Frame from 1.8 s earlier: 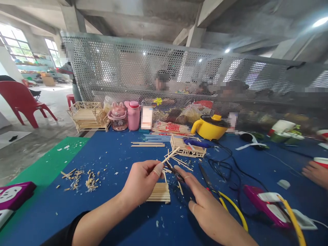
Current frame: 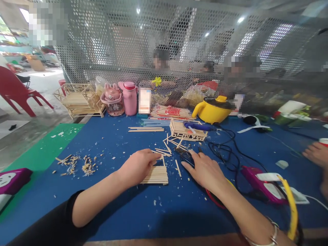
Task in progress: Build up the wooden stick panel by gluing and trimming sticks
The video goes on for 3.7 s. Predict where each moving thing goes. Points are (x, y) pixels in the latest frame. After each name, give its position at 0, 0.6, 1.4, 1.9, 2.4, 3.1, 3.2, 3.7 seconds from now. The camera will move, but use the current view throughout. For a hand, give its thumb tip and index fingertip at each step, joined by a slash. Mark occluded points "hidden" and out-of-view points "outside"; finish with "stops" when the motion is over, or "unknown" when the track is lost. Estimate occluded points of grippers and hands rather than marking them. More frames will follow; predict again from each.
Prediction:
thin wooden stick: (158, 159) (156, 164) (147, 163) (148, 163) (146, 163) (148, 164) (148, 164) (152, 165)
left hand: (152, 158)/(163, 157) (150, 162)/(158, 153) (131, 165)/(134, 167) (131, 165)/(134, 167) (120, 167)/(127, 155) (122, 172)/(132, 166) (123, 172)/(132, 166) (139, 171)/(141, 164)
right hand: (184, 161)/(190, 151) (165, 161)/(162, 163) (166, 161)/(160, 163) (169, 163)/(162, 165) (168, 163)/(161, 164) (169, 163)/(161, 164) stops

